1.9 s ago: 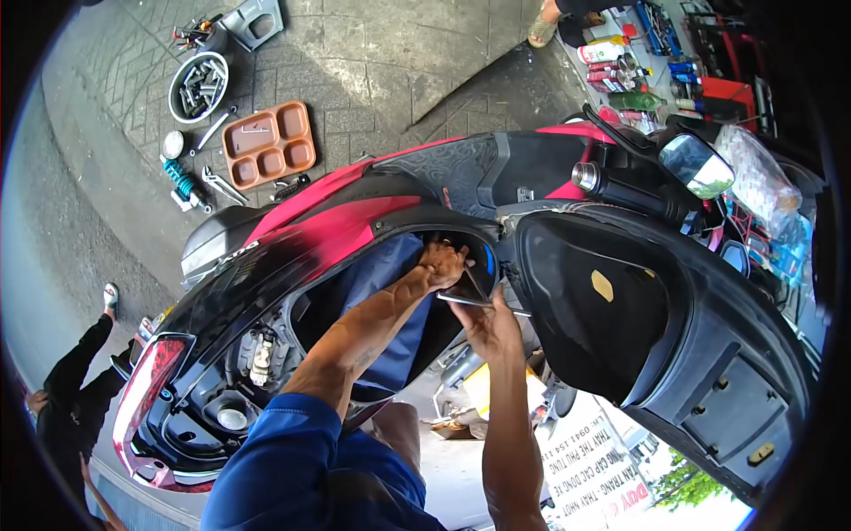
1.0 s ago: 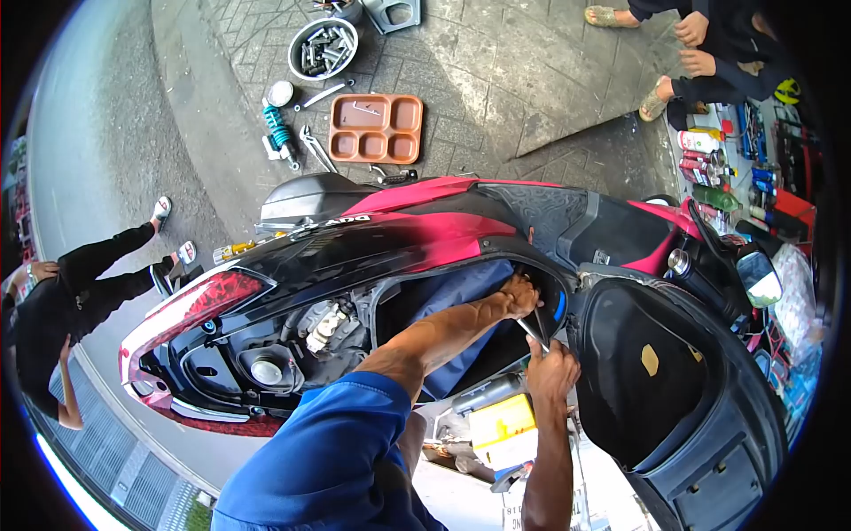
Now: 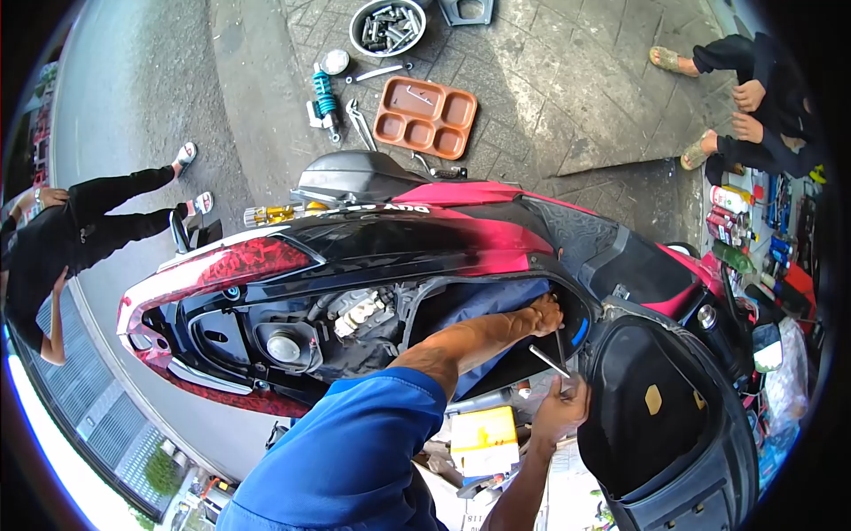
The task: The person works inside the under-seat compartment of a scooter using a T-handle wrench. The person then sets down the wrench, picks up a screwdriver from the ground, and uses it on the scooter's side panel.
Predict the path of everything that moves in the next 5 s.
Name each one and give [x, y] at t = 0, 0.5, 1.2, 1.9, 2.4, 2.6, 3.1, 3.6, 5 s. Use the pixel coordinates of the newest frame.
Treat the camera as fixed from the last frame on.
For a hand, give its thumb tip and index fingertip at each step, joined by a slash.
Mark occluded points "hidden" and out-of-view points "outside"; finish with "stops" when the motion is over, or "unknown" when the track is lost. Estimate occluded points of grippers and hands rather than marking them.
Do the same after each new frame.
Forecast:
steel T-handle wrench: [560, 348] [558, 349] [565, 344] [561, 343] [564, 346] [565, 342] [558, 342] [562, 339] [562, 327]
right hand: [558, 364]/[561, 367] [567, 367]/[565, 370] [569, 358]/[556, 366] [554, 344]/[552, 352] [569, 362]/[592, 333] [564, 361]/[577, 343] [562, 347]/[559, 359] [558, 369]/[579, 344] [570, 341]/[566, 348]

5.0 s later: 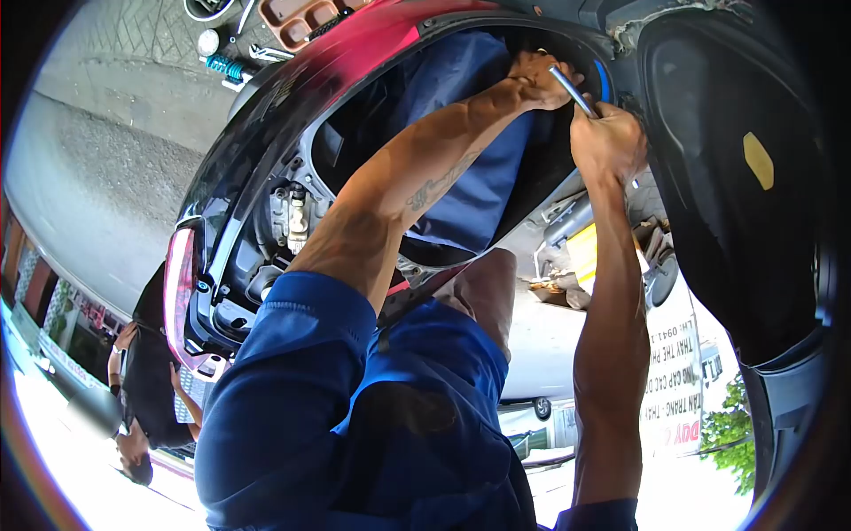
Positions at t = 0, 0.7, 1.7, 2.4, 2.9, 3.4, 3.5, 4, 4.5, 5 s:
steel T-handle wrench: [569, 88] [571, 84] [587, 111] [575, 112] [577, 115] [551, 221] [555, 300] [528, 359] [485, 292] [442, 180]
left hand: [576, 89]/[558, 82] [567, 73]/[557, 70] [561, 82]/[552, 79] [561, 91]/[556, 83] [564, 90]/[553, 80] [581, 187]/[576, 162] [567, 261]/[562, 238] [509, 355]/[502, 352] [476, 300]/[462, 300] [443, 194]/[436, 201]
right hand: [581, 98]/[586, 113] [561, 89]/[586, 126] [618, 159]/[637, 123] [586, 117]/[596, 123] [588, 111]/[590, 132] [584, 286]/[591, 284] [551, 364]/[557, 362] [564, 361]/[559, 363] [512, 280]/[512, 284] [492, 169]/[494, 166]

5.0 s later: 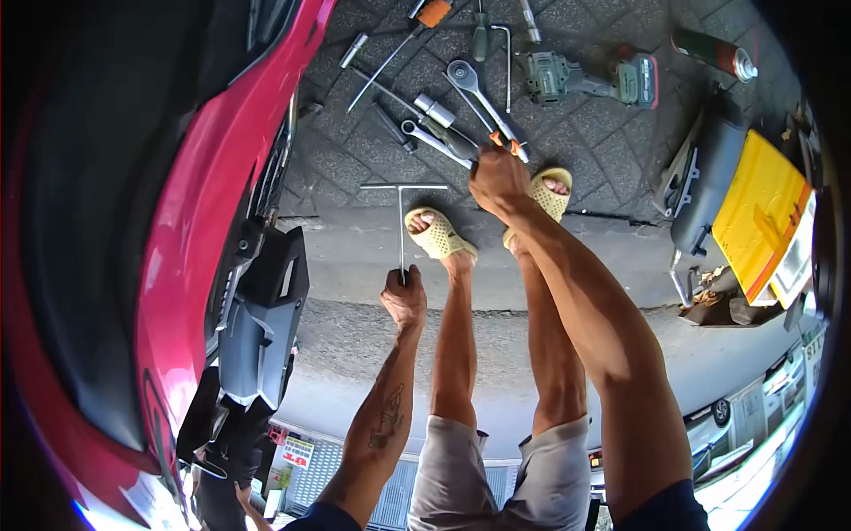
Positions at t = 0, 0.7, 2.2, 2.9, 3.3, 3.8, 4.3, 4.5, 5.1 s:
steel T-handle wrench: [402, 239] [383, 274] [459, 26] [392, 273] [376, 349] [365, 369] [383, 498] [375, 509] [254, 433]
green cordless impact driver: [588, 81] [588, 81] [581, 251] [579, 107] stops
bunch of metal sockets: [435, 110] [343, 58] [614, 249] [511, 110] [378, 140] [451, 363] outside outside [229, 472]
steel socket extension bar: [528, 19] [528, 19] outside [392, 288] [377, 359] [366, 392] [414, 527] outside [228, 462]
left hand: [415, 266]/[408, 284] [389, 292]/[382, 308] [506, 27]/[497, 41] [408, 311]/[396, 315] [386, 380]/[378, 384] [376, 411]/[376, 415] outside outside [248, 458]/[253, 458]
right hand: [479, 166]/[483, 157] [356, 52]/[345, 44] [602, 272]/[595, 242] [496, 122]/[507, 117] [388, 142]/[394, 138] [440, 372]/[442, 358] outside outside [232, 475]/[231, 469]

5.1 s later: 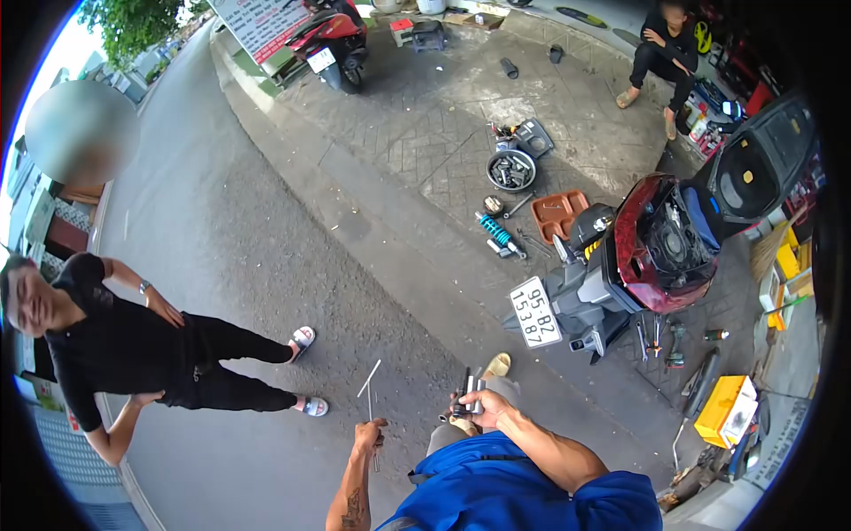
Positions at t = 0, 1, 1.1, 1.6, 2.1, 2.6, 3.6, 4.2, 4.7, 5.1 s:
steel T-handle wrench: [371, 409] [360, 201] [365, 182] [473, 204] [512, 233] stops
bunch of metal sockets: [469, 393] [504, 164] [505, 168] [509, 170] [509, 170] [509, 170] [509, 170] [509, 170] [509, 170] hidden
steel socket extension bar: [465, 385] [513, 159] [514, 164] hidden hidden hidden hidden hidden hidden hidden
left hand: [381, 420]/[387, 426] [366, 196]/[359, 195] [371, 182]/[365, 179] [474, 180]/[469, 178] [514, 216]/[512, 216] [562, 202]/[562, 202] [482, 204]/[481, 208] [472, 169]/[470, 173] [474, 143]/[473, 144] [427, 196]/[423, 195]
right hand: [461, 400]/[455, 396] [495, 163]/[501, 167] [498, 169]/[503, 172] [495, 212]/[492, 216] [503, 216]/[499, 218] [513, 206]/[509, 206] [497, 216]/[495, 220] [485, 198]/[487, 201] [468, 166]/[465, 169] [458, 314]/[454, 318]

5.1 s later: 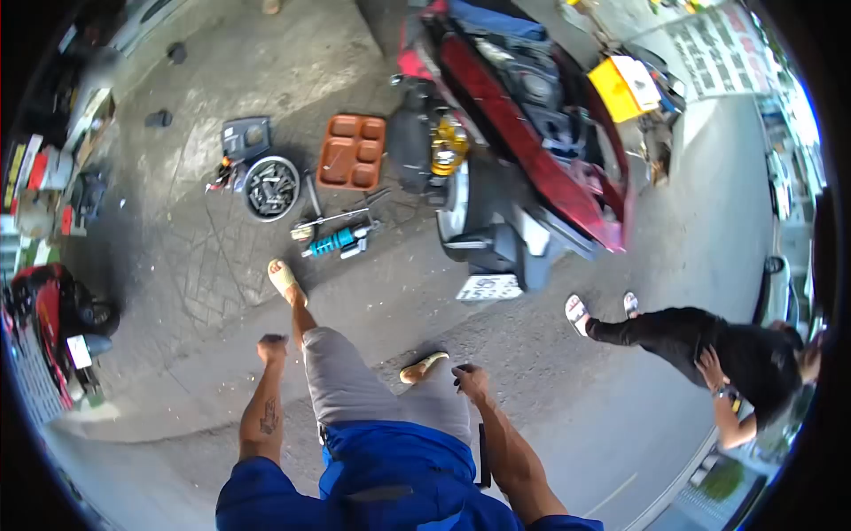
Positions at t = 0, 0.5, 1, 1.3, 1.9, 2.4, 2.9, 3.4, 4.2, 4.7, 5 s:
orange-handled screwdriver: hidden [499, 106] [499, 106] [499, 106] [496, 99] [590, 93] [646, 55] [619, 20] outside outside outside
left hand: [284, 339]/[282, 343] [486, 346]/[478, 345] [627, 236]/[621, 236] [634, 194]/[632, 195] [584, 127]/[580, 129] [576, 100]/[579, 103] [618, 62]/[616, 58] [584, 35]/[583, 34] [548, 44]/[542, 38] [544, 34]/[539, 29] [534, 26]/[531, 21]
right hand: [457, 368]/[457, 371] [584, 428]/[581, 429] [645, 337]/[642, 339] [660, 220]/[658, 222] [501, 93]/[498, 90] [604, 86]/[598, 81] [666, 51]/[662, 49] [635, 17]/[629, 16] outside outside outside

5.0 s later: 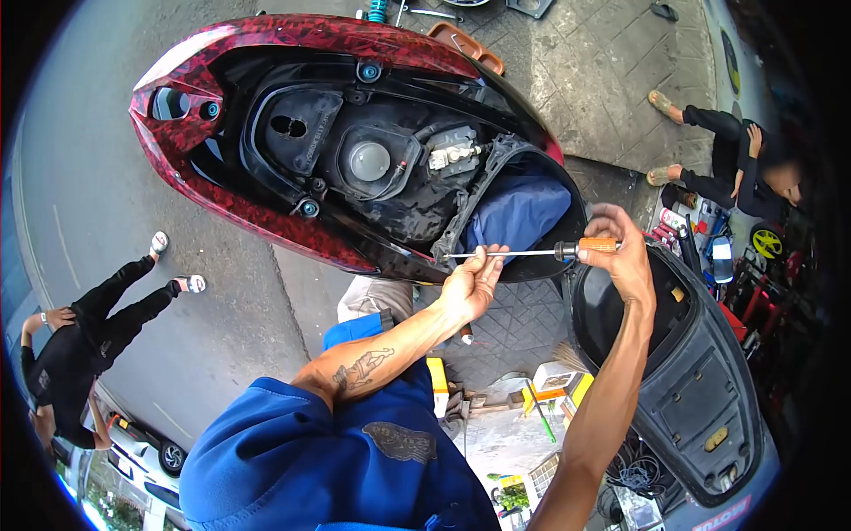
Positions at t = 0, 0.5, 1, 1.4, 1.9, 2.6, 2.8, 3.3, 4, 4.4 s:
orange-handled screwdriver: [543, 252] [534, 264] [560, 281] [559, 279] [564, 288] [564, 293] [561, 286] [568, 309] [556, 289] [541, 292]
left hand: [479, 247]/[487, 247] [481, 255]/[487, 260] [434, 268]/[439, 258] [434, 274]/[437, 267] [439, 272]/[442, 268] [436, 271]/[438, 265] [437, 270]/[439, 265] [442, 270]/[446, 249] [431, 265]/[438, 249] [562, 301]/[564, 264]
right hand: [582, 231]/[590, 216] [578, 262]/[594, 250] [587, 259]/[604, 252] [587, 248]/[607, 242] [586, 260]/[608, 240] [588, 262]/[607, 257] [589, 254]/[605, 256] [596, 270]/[603, 279] [587, 267]/[602, 262] [586, 292]/[596, 269]

